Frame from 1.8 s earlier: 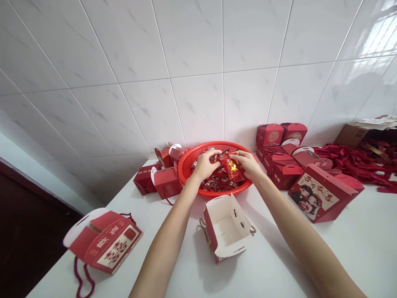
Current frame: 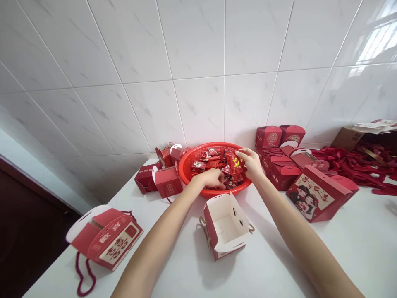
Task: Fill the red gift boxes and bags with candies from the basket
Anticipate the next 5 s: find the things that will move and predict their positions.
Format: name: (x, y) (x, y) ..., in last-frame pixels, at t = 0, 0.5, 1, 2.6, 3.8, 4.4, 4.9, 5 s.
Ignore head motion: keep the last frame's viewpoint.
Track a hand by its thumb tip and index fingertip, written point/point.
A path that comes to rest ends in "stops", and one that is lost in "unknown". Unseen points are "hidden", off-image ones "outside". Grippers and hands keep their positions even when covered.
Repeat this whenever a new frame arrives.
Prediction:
red snack packet with gold characters: (235, 163) (236, 161) (236, 162) (244, 156) (240, 158) (250, 162) (259, 189) (256, 195)
handful of red wrapped candies: hidden hidden hidden hidden (215, 157) (224, 205) (224, 233) (224, 233)
left hand: (223, 187)/(221, 186) (221, 173)/(226, 170) (210, 168)/(216, 162) (232, 183)/(239, 174) (226, 159)/(217, 158) (233, 222)/(225, 208) (222, 225)/(220, 214) (220, 222)/(222, 211)
right hand: (234, 152)/(240, 153) (237, 150)/(242, 152) (237, 151)/(242, 152) (251, 146)/(254, 148) (244, 146)/(247, 149) (248, 142)/(251, 144) (242, 173)/(246, 169) (239, 181)/(243, 178)

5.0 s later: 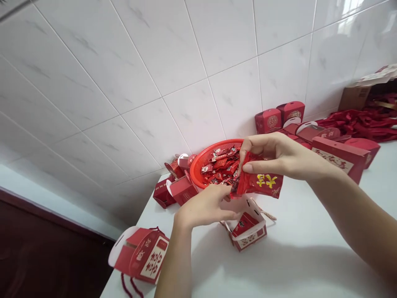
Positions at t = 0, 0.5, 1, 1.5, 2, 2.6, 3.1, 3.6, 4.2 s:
red gift box with twine handles: (247, 227) (247, 226) (244, 225) (243, 223) (239, 221) (236, 225) (239, 225) (241, 224) (254, 221)
red snack packet with gold characters: (262, 180) (245, 197) (236, 211) (241, 214) (241, 214) hidden hidden hidden hidden
left hand: (241, 215)/(241, 205) (229, 212)/(227, 204) (226, 215)/(227, 203) (224, 216)/(233, 192) (227, 219)/(233, 189) (227, 204)/(229, 199) (241, 204)/(224, 218) (241, 220)/(226, 209) (246, 225)/(255, 208)
right hand: (243, 171)/(246, 168) (235, 188)/(234, 191) (231, 195)/(228, 197) (234, 198)/(228, 199) (249, 198)/(249, 194) (257, 249)/(240, 220) (248, 214)/(246, 197) (254, 197)/(268, 204) (265, 214)/(260, 212)

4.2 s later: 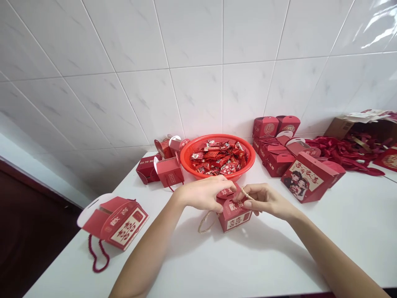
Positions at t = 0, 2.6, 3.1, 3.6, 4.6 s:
red gift box with twine handles: (233, 209) (271, 131) (275, 133) stops
red gift box with dark red cord handles: (115, 222) (115, 222) (115, 222) (115, 222) (196, 217)
right hand: (243, 205)/(238, 204) (267, 113)/(273, 115) (216, 208)/(215, 210) (219, 243)/(213, 248) (227, 214)/(220, 204)

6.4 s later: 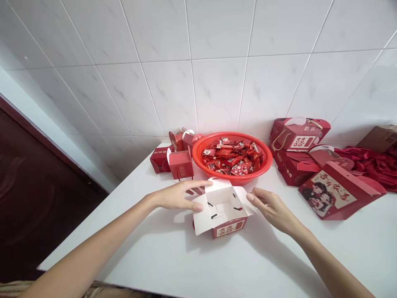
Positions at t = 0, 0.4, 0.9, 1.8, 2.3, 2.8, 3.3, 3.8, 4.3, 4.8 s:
left hand: (203, 209)/(212, 184) (219, 166)/(220, 162) (232, 179)/(240, 170) (237, 163)/(240, 147) (231, 165)/(241, 152) (245, 174)/(255, 162) (243, 164)/(243, 160) (231, 163)/(238, 143) (235, 160)/(238, 156) (239, 176)/(246, 169)
right hand: (246, 193)/(258, 207) (266, 178)/(264, 195) (260, 183)/(260, 195) (261, 180)/(260, 192) (261, 181)/(261, 194) stops

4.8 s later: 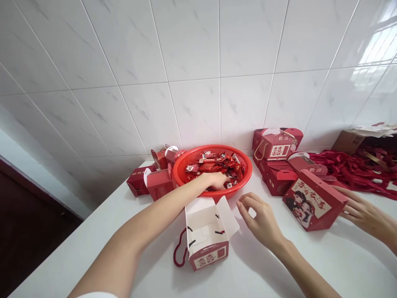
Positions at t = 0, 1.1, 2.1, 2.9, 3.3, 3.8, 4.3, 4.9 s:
red plastic basket of candies: (212, 171) (212, 171) (212, 171) (219, 175) (221, 176) (220, 179) (218, 177) (217, 170)
left hand: (223, 193)/(231, 183) (217, 185)/(224, 169) (216, 185)/(228, 168) (216, 199)/(226, 192) (216, 206)/(226, 198) (217, 210)/(227, 205) (224, 203)/(226, 203) (218, 175)/(217, 183)
right hand: (239, 202)/(243, 215) (237, 202)/(241, 214) (220, 178)/(222, 175) (220, 194)/(224, 195) (233, 198)/(225, 198) (232, 204)/(227, 208) (235, 194)/(228, 195) (230, 169)/(230, 170)

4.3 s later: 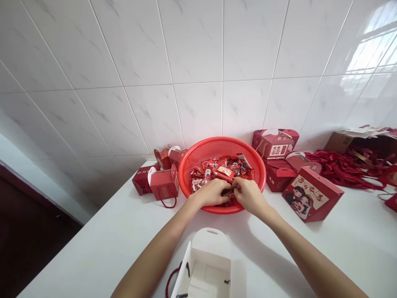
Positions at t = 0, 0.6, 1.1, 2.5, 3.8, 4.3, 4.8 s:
red candy packet with white label: (225, 173) (229, 174) (235, 166) (237, 157) stops
left hand: (229, 198)/(231, 198) (222, 172)/(221, 180) (225, 186)/(229, 181) (224, 182)/(228, 175) (209, 150)/(213, 146) (212, 174)/(220, 174) (218, 174)/(220, 173)
right hand: (239, 189)/(232, 190) (233, 167)/(234, 168) (231, 155)/(233, 159) (234, 151)/(234, 152) stops

